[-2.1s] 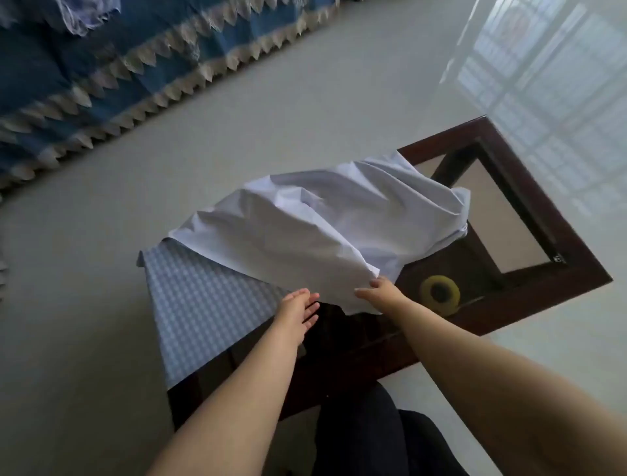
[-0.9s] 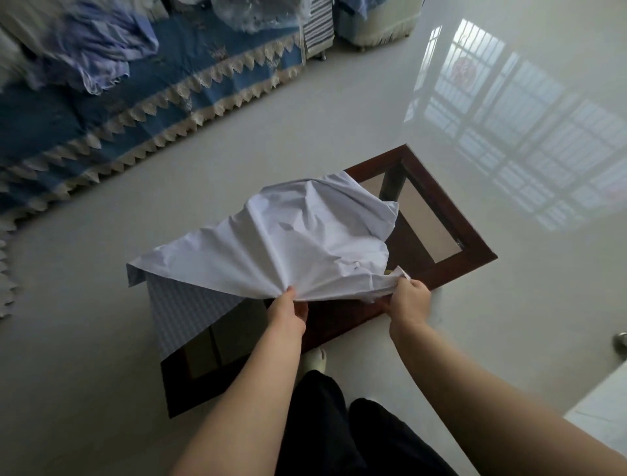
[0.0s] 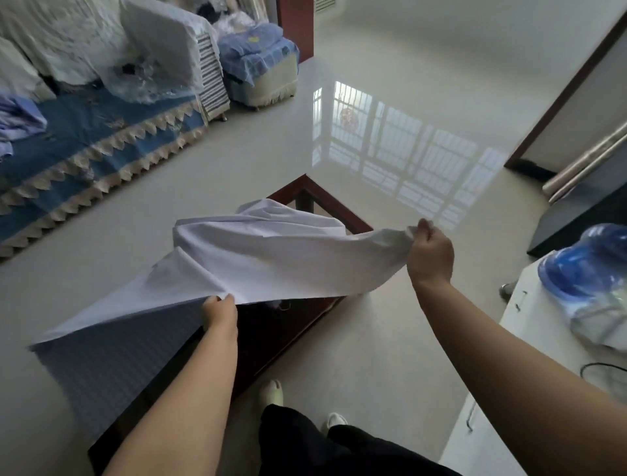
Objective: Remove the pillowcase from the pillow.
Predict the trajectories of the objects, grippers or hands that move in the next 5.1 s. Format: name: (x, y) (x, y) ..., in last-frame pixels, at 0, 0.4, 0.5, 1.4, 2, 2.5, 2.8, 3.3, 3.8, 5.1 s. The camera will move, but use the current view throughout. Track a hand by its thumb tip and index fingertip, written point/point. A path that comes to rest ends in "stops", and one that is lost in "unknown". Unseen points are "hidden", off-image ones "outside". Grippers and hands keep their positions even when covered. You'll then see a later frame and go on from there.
blue checked pillowcase with white underside: (245, 267) (206, 271) (199, 274) (253, 284) (264, 280) (280, 277) (285, 288) (304, 288) (302, 278) (362, 316)
left hand: (229, 301)/(228, 308) (316, 287)/(303, 271) (325, 293)/(314, 282) (203, 318)/(214, 337) (272, 324)/(273, 343) (239, 306)/(247, 308) (263, 267)/(258, 276) (317, 291)/(295, 287) (248, 326)/(253, 327) (306, 294)/(301, 291)
right hand: (427, 218)/(415, 224) (274, 251)/(286, 263) (266, 281)/(288, 273) (346, 271)/(356, 268) (370, 251)/(366, 250) (389, 253)/(389, 247) (389, 238)/(391, 246) (314, 257)/(314, 259) (340, 208)/(344, 208) (417, 245)/(416, 256)

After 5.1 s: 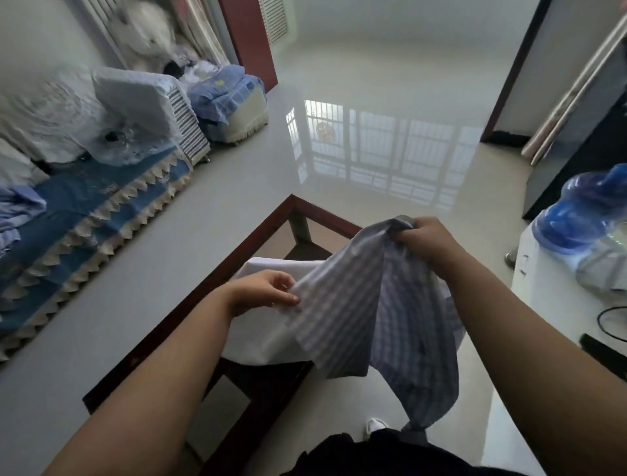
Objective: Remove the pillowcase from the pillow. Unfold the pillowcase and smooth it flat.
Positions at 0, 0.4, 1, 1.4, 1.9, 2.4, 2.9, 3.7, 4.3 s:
blue checked pillowcase with white underside: (358, 309) (367, 329) (504, 376) (574, 429) (577, 413) (532, 410) (525, 411) (536, 414) (522, 361)
left hand: (303, 301)/(299, 299) (309, 306)/(300, 309) (403, 238)/(411, 237) outside (587, 285)/(585, 280) (538, 283)/(538, 275) (540, 264)/(530, 265) (528, 256)/(532, 257) (556, 110)/(562, 108)
right hand: (391, 235)/(394, 245) (453, 272)/(446, 280) outside outside (609, 287)/(570, 292) (555, 274)/(539, 294) (547, 274)/(528, 288) (550, 315)/(531, 314) (560, 343)/(550, 353)

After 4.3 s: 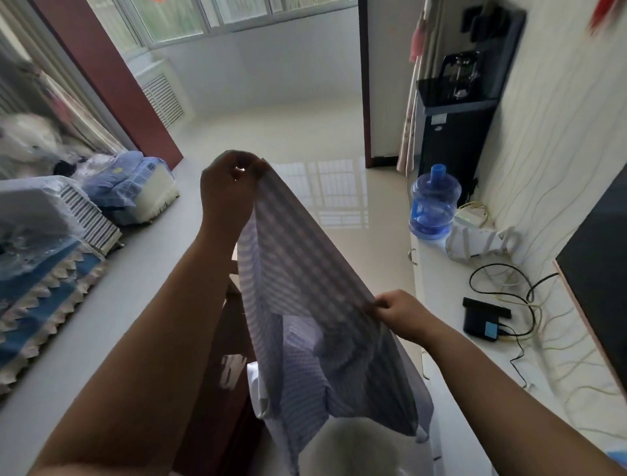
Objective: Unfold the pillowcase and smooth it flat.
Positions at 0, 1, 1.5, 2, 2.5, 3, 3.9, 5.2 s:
blue checked pillowcase with white underside: (318, 329) (297, 323) (286, 341) (279, 305) (296, 311) (303, 341) (280, 326) (265, 335)
left hand: (259, 161)/(263, 159) (178, 207)/(182, 205) (162, 210)/(168, 209) (135, 179)/(137, 184) (129, 218)/(136, 215) (309, 242)/(301, 218) (174, 216)/(161, 234) (131, 276)/(118, 272)
right hand: (360, 307)/(364, 317) (378, 231)/(384, 241) (354, 267)/(363, 272) (351, 171)/(357, 179) (330, 229)/(337, 242) (284, 243)/(284, 248) (359, 247)/(354, 250) (355, 208)/(350, 216)

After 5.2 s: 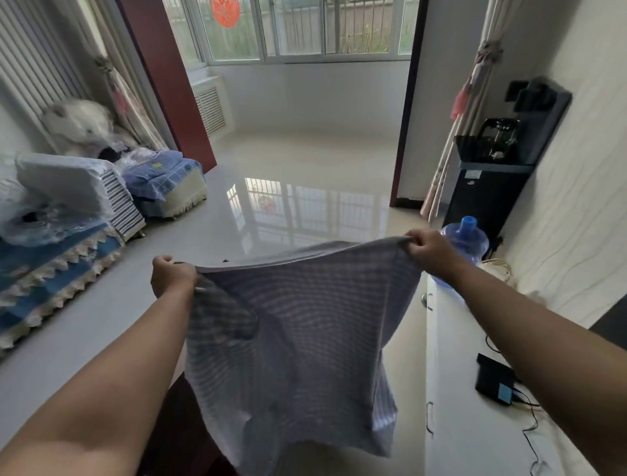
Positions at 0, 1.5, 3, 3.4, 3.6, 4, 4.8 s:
blue checked pillowcase with white underside: (299, 348) (283, 371) (300, 359) (309, 356) (310, 342) (306, 332) (335, 372)
left hand: (183, 267)/(171, 260) (169, 268)/(167, 267) (299, 252)/(289, 197) (284, 229)/(292, 228) (270, 198)/(277, 195) (222, 200)/(224, 206) (282, 258)/(294, 236)
right hand: (406, 243)/(399, 250) (390, 265)/(405, 248) (300, 229)/(299, 235) (303, 264)/(318, 255) (332, 306)/(340, 311) (339, 276)/(351, 272) (308, 263)/(307, 265)

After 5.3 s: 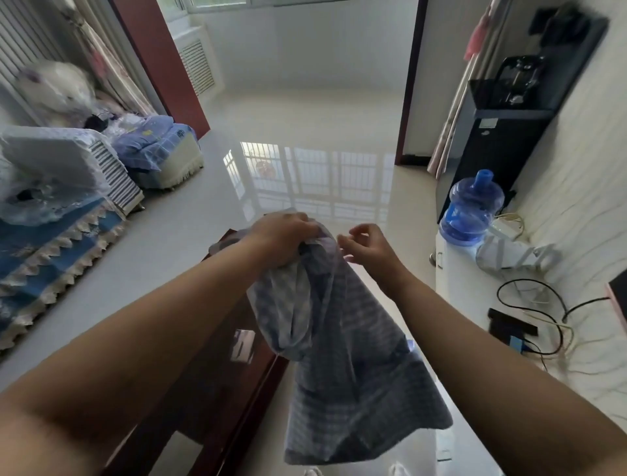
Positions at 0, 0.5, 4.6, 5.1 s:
blue checked pillowcase with white underside: (343, 343) (329, 264) (319, 310) (347, 327)
left hand: (304, 232)/(325, 226) (252, 157)/(257, 159) (268, 199)/(277, 195) (338, 255)/(352, 246)
right hand: (336, 240)/(347, 238) (388, 324)/(408, 347) (417, 359)/(431, 350) (400, 281)/(400, 281)

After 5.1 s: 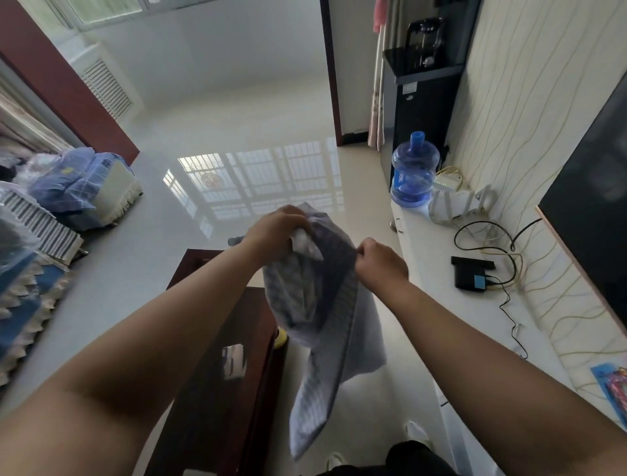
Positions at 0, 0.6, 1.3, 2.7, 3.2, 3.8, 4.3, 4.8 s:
blue checked pillowcase with white underside: (323, 309) (330, 340) (318, 322) (307, 337) (303, 348) (331, 337) (346, 306) (369, 263)
left hand: (297, 242)/(308, 231) (316, 225)/(324, 221) (252, 181)/(278, 210) (268, 262)/(269, 252) (232, 258)/(248, 257) (276, 255)/(273, 250) (297, 196)/(289, 202) (318, 135)/(326, 152)
right hand: (361, 252)/(362, 252) (319, 235)/(332, 218) (315, 219)/(319, 230) (265, 251)/(264, 247) (244, 267)/(234, 266) (290, 264)/(280, 263) (308, 210)/(322, 208) (329, 147)/(338, 136)

